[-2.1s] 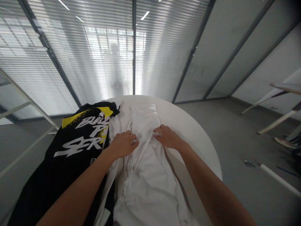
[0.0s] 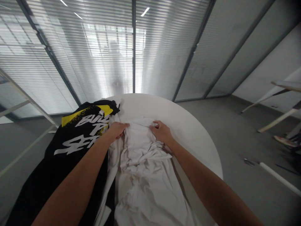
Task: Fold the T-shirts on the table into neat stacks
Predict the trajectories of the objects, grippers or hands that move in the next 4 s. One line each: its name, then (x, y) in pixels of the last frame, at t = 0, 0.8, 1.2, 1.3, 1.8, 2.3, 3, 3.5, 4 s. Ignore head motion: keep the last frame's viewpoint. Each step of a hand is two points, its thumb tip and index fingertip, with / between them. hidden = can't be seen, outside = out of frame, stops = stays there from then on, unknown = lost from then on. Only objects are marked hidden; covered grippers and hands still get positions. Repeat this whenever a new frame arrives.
left hand: (130, 125)/(126, 129) (132, 122)/(129, 121) (131, 119)/(129, 118) (131, 119)/(128, 117) (127, 126)/(127, 123) (125, 127)/(128, 126) (130, 126)/(129, 123) (128, 125)/(126, 121) (131, 126)/(131, 128)
right hand: (151, 126)/(154, 122) (157, 120)/(158, 121) (162, 115)/(163, 115) (163, 115)/(163, 115) (164, 120)/(165, 121) (155, 125)/(154, 119) (154, 131)/(153, 131) (160, 126)/(160, 130) (155, 128)/(157, 117)

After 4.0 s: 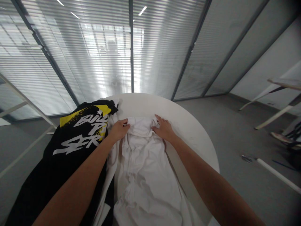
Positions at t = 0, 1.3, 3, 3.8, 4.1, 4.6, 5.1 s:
white T-shirt: (146, 169) (146, 163) (146, 174) stops
left hand: (130, 125)/(129, 127) (126, 119)/(125, 108) (123, 132)/(128, 133) (127, 125)/(127, 126) (128, 129)/(124, 130) (125, 127)/(122, 125) (125, 147)/(122, 128)
right hand: (153, 127)/(155, 116) (159, 115)/(160, 113) (160, 127)/(157, 127) (156, 124)/(155, 124) (154, 126)/(158, 123) (155, 128)/(157, 124) (160, 142)/(155, 130)

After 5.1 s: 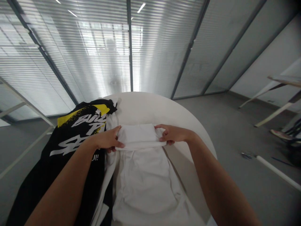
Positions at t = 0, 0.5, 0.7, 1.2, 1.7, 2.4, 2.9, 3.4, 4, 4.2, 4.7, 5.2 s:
white T-shirt: (144, 173) (144, 172) (144, 173) (144, 172) (145, 170) (143, 154) (142, 153) (141, 136) (140, 141) (141, 144) stops
left hand: (124, 147)/(121, 128) (123, 126)/(123, 125) (119, 126)/(121, 125) (120, 123)/(123, 122) unknown
right hand: (159, 141)/(154, 129) (155, 126)/(155, 124) (162, 124)/(158, 122) (157, 121)/(154, 119) (153, 130)/(156, 125) (156, 120)/(155, 116) (157, 121)/(157, 118) (159, 121)/(158, 118) (164, 128)/(164, 130) (159, 127)/(157, 127) (151, 132)/(154, 126) (157, 129)/(154, 125)

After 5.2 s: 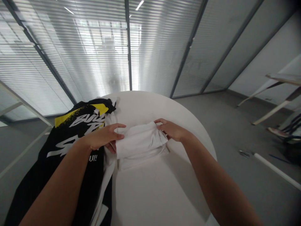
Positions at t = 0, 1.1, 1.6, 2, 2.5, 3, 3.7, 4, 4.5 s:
white T-shirt: (140, 144) (144, 151) (144, 153) (146, 153) (144, 152) (167, 117) (181, 114) stops
left hand: (126, 137)/(126, 127) (128, 128)/(128, 130) (139, 157)/(133, 131) (137, 147)/(134, 129) (133, 130)/(132, 133) (124, 132)/(123, 124) (125, 133)/(125, 127) stops
right hand: (156, 128)/(153, 124) (158, 121)/(156, 120) (145, 135)/(145, 130) (148, 134)/(152, 131) (154, 138)/(152, 138) (175, 116)/(177, 118) (166, 118)/(169, 111) (170, 118)/(168, 112) (159, 123)/(157, 117)

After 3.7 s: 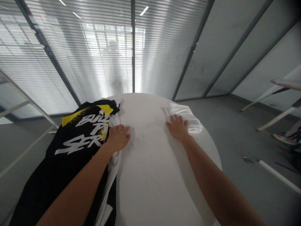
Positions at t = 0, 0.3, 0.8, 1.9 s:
left hand: (129, 134)/(129, 128) (129, 135)/(129, 128) (128, 133)/(129, 129) (110, 124)/(103, 120)
right hand: (170, 121)/(173, 114) (174, 121)/(172, 115) (162, 125)/(160, 120) (158, 127)/(153, 123)

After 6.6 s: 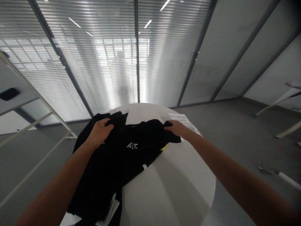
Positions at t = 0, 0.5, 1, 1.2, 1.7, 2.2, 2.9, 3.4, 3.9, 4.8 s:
black T-shirt with yellow and white print: (115, 161) (133, 147) (135, 146) (136, 148) (135, 148) (135, 148) (135, 148) (137, 148) stops
left hand: (113, 127)/(115, 127) (66, 90)/(72, 82) (109, 117)/(106, 113) (114, 130)/(115, 124) (114, 175)/(116, 156) (115, 173)/(123, 168) (107, 165)/(106, 161) (123, 186)/(128, 169) (110, 165)/(110, 160) (95, 175)/(103, 163)

